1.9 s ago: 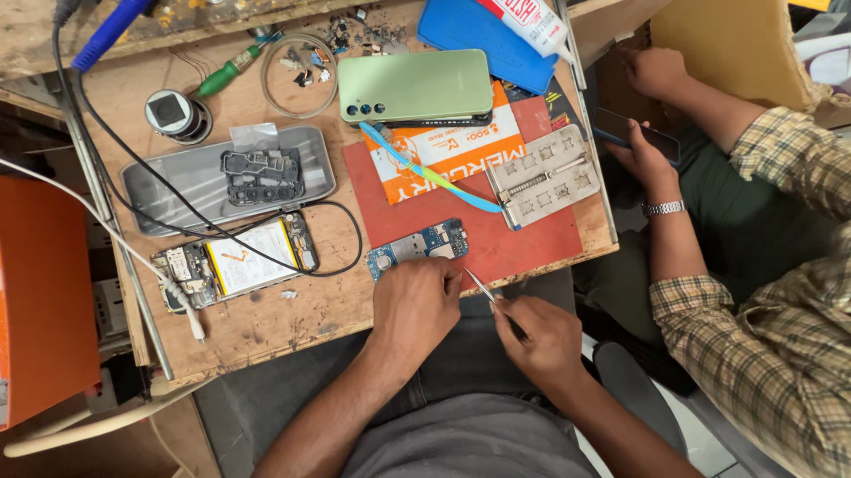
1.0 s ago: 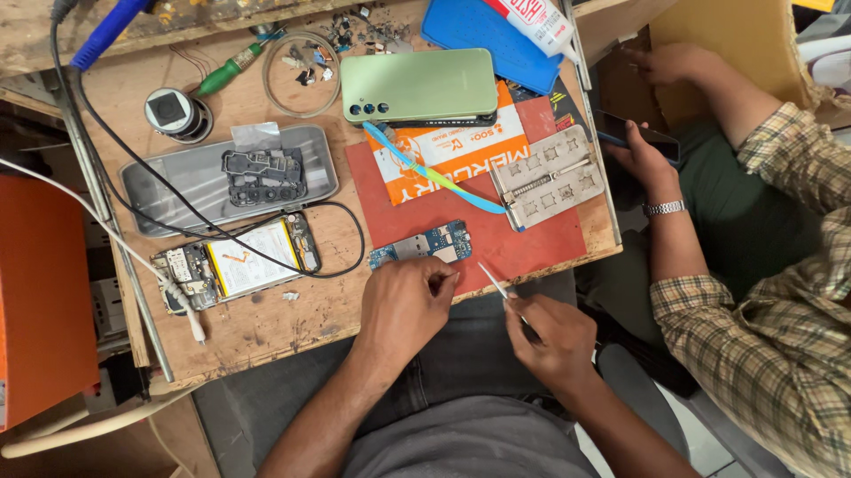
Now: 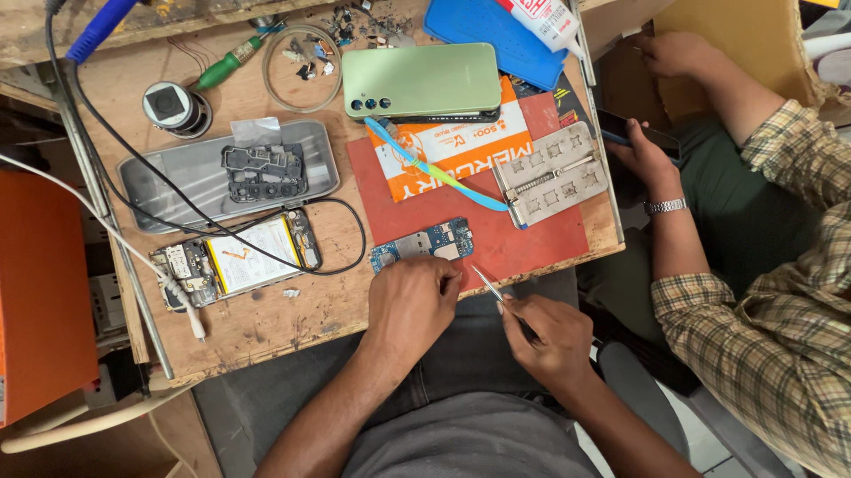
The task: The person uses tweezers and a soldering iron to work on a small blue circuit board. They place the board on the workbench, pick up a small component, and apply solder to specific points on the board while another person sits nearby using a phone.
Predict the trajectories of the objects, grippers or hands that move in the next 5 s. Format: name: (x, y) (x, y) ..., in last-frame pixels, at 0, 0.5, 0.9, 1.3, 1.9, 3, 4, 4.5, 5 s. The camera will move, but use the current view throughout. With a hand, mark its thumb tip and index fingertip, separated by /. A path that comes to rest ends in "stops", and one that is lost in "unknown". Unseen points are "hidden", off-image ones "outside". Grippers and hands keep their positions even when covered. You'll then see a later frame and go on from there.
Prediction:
metal tweezers: (499, 295) (495, 296) (497, 294) (498, 294) (497, 294) (523, 252) (506, 251) stops
blue soldering iron: (116, 11) (116, 11) (116, 11) (116, 11) (116, 11) (116, 11) (116, 11) outside outside
right hand: (502, 305)/(508, 304) (500, 305)/(507, 313) (501, 305)/(506, 305) (501, 306)/(507, 309) (503, 305)/(504, 303) (533, 264)/(536, 251) (277, 88)/(221, 13) (83, 64)/(22, 24) outside

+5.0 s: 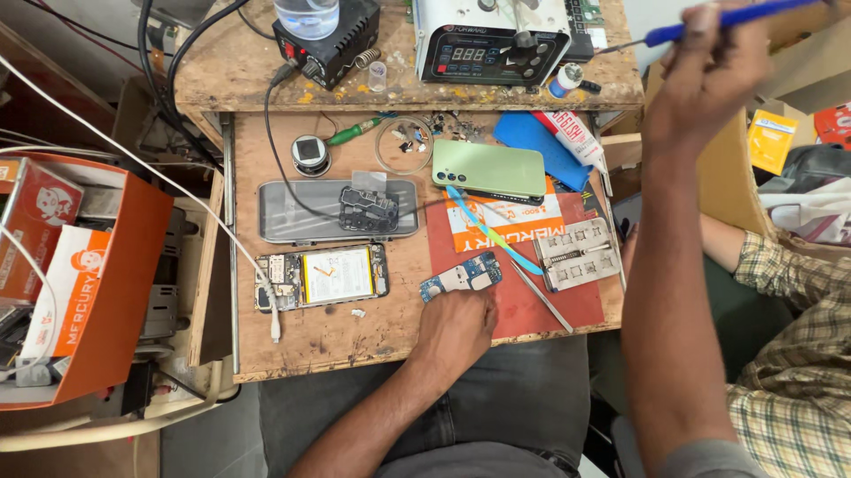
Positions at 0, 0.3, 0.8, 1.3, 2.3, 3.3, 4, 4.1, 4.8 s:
blue soldering iron: (691, 28) (648, 28) (629, 27) (629, 26) (703, 253) (567, 362) (556, 372) (554, 370) (541, 379)
left hand: (493, 306)/(483, 318) (490, 307)/(483, 317) (489, 308)/(482, 315) (489, 307)/(482, 314) (508, 333)/(507, 332) (493, 318)/(494, 316) stops
right hand: (708, 10)/(691, 26) (653, 20)/(653, 33) (632, 24)/(634, 34) (636, 16)/(641, 30) (711, 259)/(711, 272) (562, 363)/(574, 362) (554, 371)/(563, 364) (551, 373)/(559, 366) (533, 376)/(543, 374)

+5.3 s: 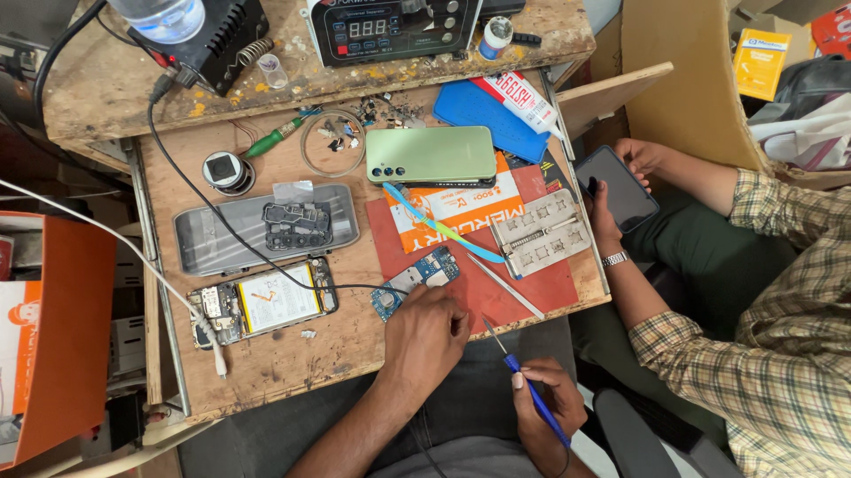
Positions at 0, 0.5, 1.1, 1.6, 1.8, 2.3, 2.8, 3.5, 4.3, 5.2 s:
blue soldering iron: (521, 377) (523, 376) (520, 373) (514, 374) (511, 373) (510, 375) (509, 377) (505, 379) stops
right hand: (518, 373)/(526, 369) (519, 373)/(527, 372) (515, 370)/(524, 369) (508, 370)/(518, 369) (505, 370)/(516, 370) (502, 371)/(513, 371) (502, 373)/(513, 373) (494, 376)/(503, 375) stops

